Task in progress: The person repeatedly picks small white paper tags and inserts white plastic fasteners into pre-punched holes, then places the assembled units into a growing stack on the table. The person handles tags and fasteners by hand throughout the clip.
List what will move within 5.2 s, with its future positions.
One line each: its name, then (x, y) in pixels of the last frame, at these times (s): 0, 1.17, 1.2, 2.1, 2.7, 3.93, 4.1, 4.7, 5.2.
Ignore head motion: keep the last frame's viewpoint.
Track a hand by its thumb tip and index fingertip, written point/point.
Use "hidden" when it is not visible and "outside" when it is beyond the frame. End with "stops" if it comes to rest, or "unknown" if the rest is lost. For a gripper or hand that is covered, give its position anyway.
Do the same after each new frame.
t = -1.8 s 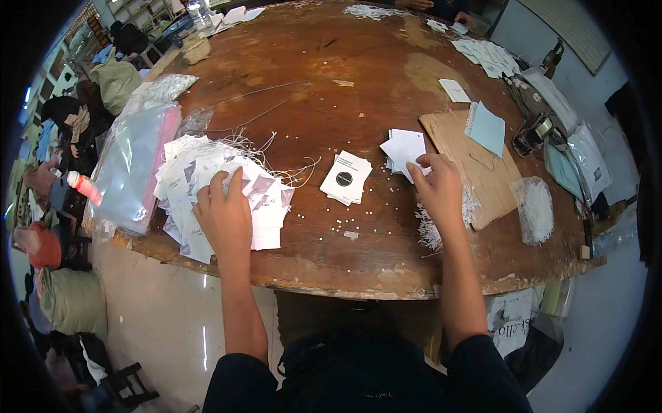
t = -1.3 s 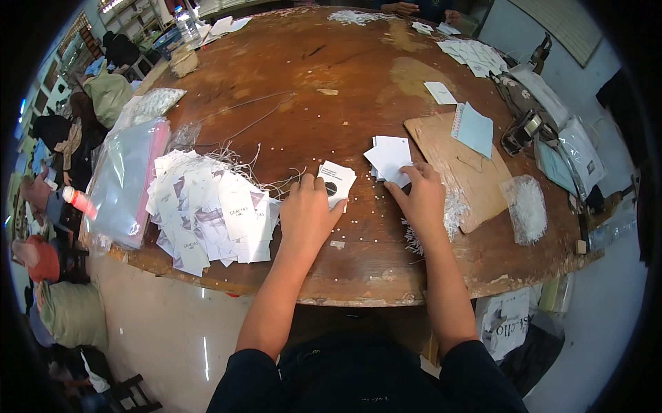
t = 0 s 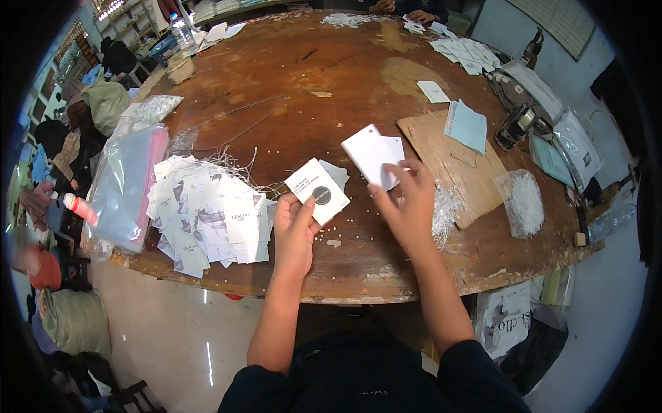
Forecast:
printed tag with black circle: (317, 192) (327, 194) (327, 194) (333, 209) (339, 212) (386, 233) (390, 232) (354, 231) (331, 217)
white Gracias hang tag: (370, 156) (326, 217) (326, 217) (328, 236) (334, 238) (368, 258) (371, 257) (333, 251) (324, 242)
white string fastener: hidden hidden hidden hidden (445, 186) (386, 213) (387, 215) (382, 218) (338, 219)
left hand: (310, 198)/(305, 188) (318, 213)/(315, 198) (318, 213)/(315, 198) (324, 232)/(319, 213) (332, 235)/(327, 214) (359, 249)/(369, 233) (362, 249)/(372, 235) (326, 245)/(333, 227) (322, 238)/(317, 220)
right hand: (373, 190)/(388, 171) (335, 250)/(340, 217) (335, 249)/(340, 217) (415, 203)/(414, 196) (444, 190)/(443, 180) (396, 208)/(377, 209) (410, 206)/(383, 208) (404, 210)/(407, 222) (343, 221)/(344, 217)

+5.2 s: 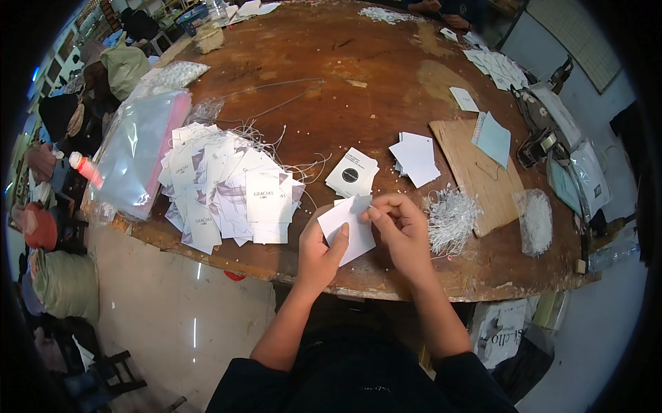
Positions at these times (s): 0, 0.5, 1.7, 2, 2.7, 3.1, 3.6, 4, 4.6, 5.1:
white Gracias hang tag: (346, 231) (345, 230) (265, 188) (269, 197) stops
printed tag with black circle: (353, 173) (353, 173) (353, 173) (353, 173) (363, 180) (368, 177) (361, 184) (361, 169) stops
white Gracias hang tag: (416, 159) (416, 159) (416, 159) (414, 157) (414, 158) (412, 159) (394, 157) (359, 197) stops
left hand: (345, 228)/(342, 208) (347, 229)/(343, 210) (269, 189)/(256, 172) (355, 184)/(336, 164) (369, 194)/(345, 168) (372, 197)/(353, 173) (360, 187)/(354, 171) (339, 189)/(346, 175) (353, 192)/(348, 175) (351, 194)/(345, 176)
right hand: (371, 212)/(373, 209) (364, 209)/(367, 206) (417, 168)/(429, 162) (409, 179)/(426, 166) (410, 178)/(423, 169) (408, 180)/(422, 169) (392, 196)/(407, 171) (363, 229)/(372, 197) stops

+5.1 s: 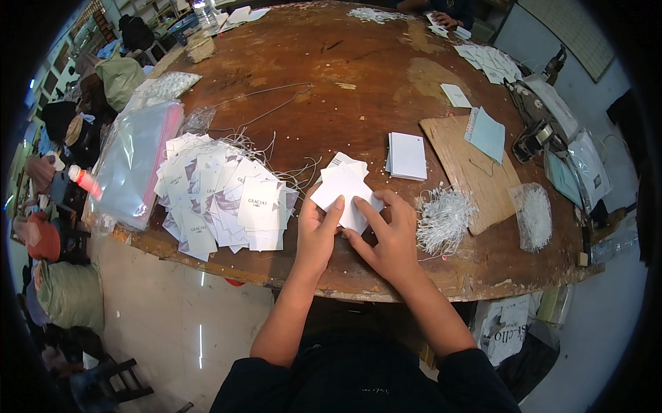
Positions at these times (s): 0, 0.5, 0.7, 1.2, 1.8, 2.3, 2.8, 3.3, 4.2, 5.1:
printed tag with black circle: (344, 174) (332, 189) (331, 192) (335, 193) (375, 212) (344, 196) (340, 201) (346, 221) (296, 193) hidden
white Gracias hang tag: (346, 202) (335, 218) (333, 221) (335, 222) (365, 241) (339, 224) (341, 227) (345, 227) (269, 199) (232, 184)
white string fastener: hidden hidden hidden (452, 191) (366, 196) (409, 195) (357, 202) (362, 211) (380, 180) hidden
left hand: (340, 198)/(335, 180) (325, 213)/(320, 195) (323, 216)/(319, 198) (327, 218)/(322, 201) (353, 234)/(355, 214) (333, 221)/(328, 202) (339, 226)/(334, 208) (347, 234)/(345, 212) (292, 220)/(296, 201) (345, 191)/(326, 172)
right hand: (351, 233)/(359, 200) (428, 198)/(430, 188) (418, 226)/(415, 218) (454, 199)/(454, 188) (368, 217)/(363, 202) (421, 186)/(433, 206) (360, 206)/(363, 205) (360, 205)/(361, 206) (405, 171)/(398, 183) (395, 176)/(414, 164)

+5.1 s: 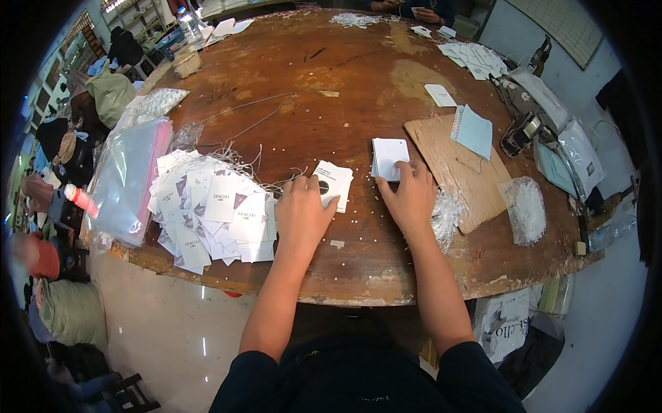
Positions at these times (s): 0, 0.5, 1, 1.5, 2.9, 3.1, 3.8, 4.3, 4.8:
printed tag with black circle: (329, 181) (310, 187) (306, 201) (310, 175) (301, 178) (306, 182) (336, 201) stops
white Gracias hang tag: (391, 157) (392, 159) (333, 186) (314, 203) (311, 205) (317, 209) (334, 229) stops
left hand: (333, 199)/(313, 181) (312, 192)/(301, 171) (312, 202)/(307, 182) (298, 196)/(312, 183) (302, 201)/(304, 189) (309, 203)/(310, 191) (329, 222)/(327, 207) stops
right hand: (382, 181)/(400, 167) (389, 182)/(401, 167) (349, 225)/(355, 198) (332, 242)/(329, 212) (350, 241)/(360, 208) (385, 217)/(394, 198) (351, 228)/(357, 233) (350, 230)/(356, 232) (415, 223)/(409, 213)

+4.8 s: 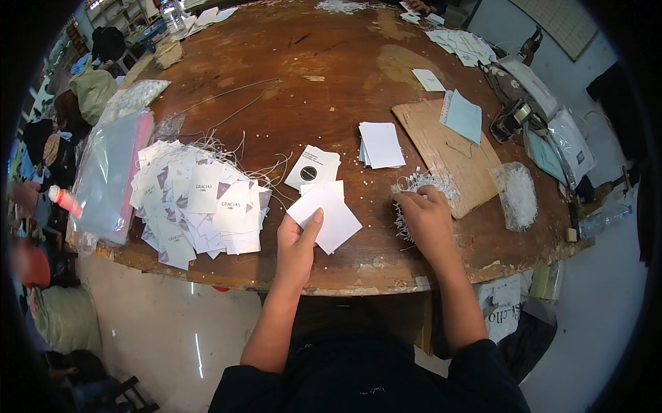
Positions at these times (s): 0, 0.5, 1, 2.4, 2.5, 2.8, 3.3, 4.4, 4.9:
printed tag with black circle: (328, 189) (326, 190) (293, 190) (336, 209) (336, 209) (327, 211) hidden hidden hidden
white Gracias hang tag: (325, 219) (322, 220) (306, 225) (318, 227) (317, 227) (302, 225) (233, 208) stops
white string fastener: (398, 193) (394, 172) (329, 212) (351, 204) (351, 204) (355, 199) hidden hidden hidden
printed tag with black circle: (312, 169) (312, 169) (312, 169) (312, 169) (312, 169) (312, 169) (310, 170) (311, 173) (300, 178)
white Gracias hang tag: (382, 145) (382, 145) (382, 145) (382, 145) (382, 145) (382, 145) (379, 142) (372, 135) (367, 147)
left hand: (318, 212)/(317, 197) (315, 211)/(315, 198) (289, 216)/(291, 195) (337, 236)/(343, 218) (336, 236)/(344, 219) (319, 238)/(327, 224) (313, 183)/(293, 165) (312, 175)/(308, 164) (301, 182)/(297, 171)
right hand: (405, 209)/(399, 198) (398, 181)/(393, 172) (336, 214)/(333, 207) (348, 205)/(345, 209) (350, 206)/(347, 209) (367, 185)/(371, 195) (374, 159)/(394, 149) (370, 169)/(388, 153) (361, 179)/(379, 160)

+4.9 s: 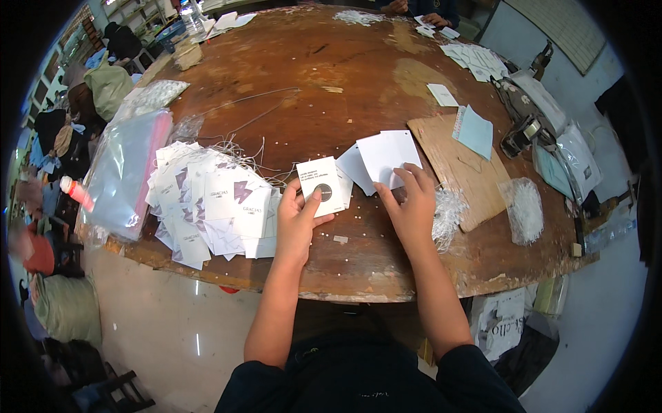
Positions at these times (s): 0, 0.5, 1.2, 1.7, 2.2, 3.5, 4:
printed tag with black circle: (321, 187) (318, 165) (307, 165) (312, 165) (317, 168) (345, 196) (371, 213)
white Gracias hang tag: (384, 160) (323, 191) (317, 192) (318, 194) (322, 198) (337, 228) (357, 242)
few loose white tags: (354, 168) (354, 168) (362, 167) (401, 149) (404, 157) stops
left hand: (319, 190)/(315, 180) (301, 182)/(316, 173) (304, 184)/(304, 175) (307, 186)/(307, 175) (311, 188)/(312, 177) (324, 220)/(332, 205) (343, 231)/(355, 216)
right hand: (375, 191)/(393, 173) (333, 232)/(339, 199) (386, 189)/(376, 172) (415, 165)/(409, 150) (404, 210)/(401, 202) (368, 214)/(363, 211) (363, 220)/(358, 198)

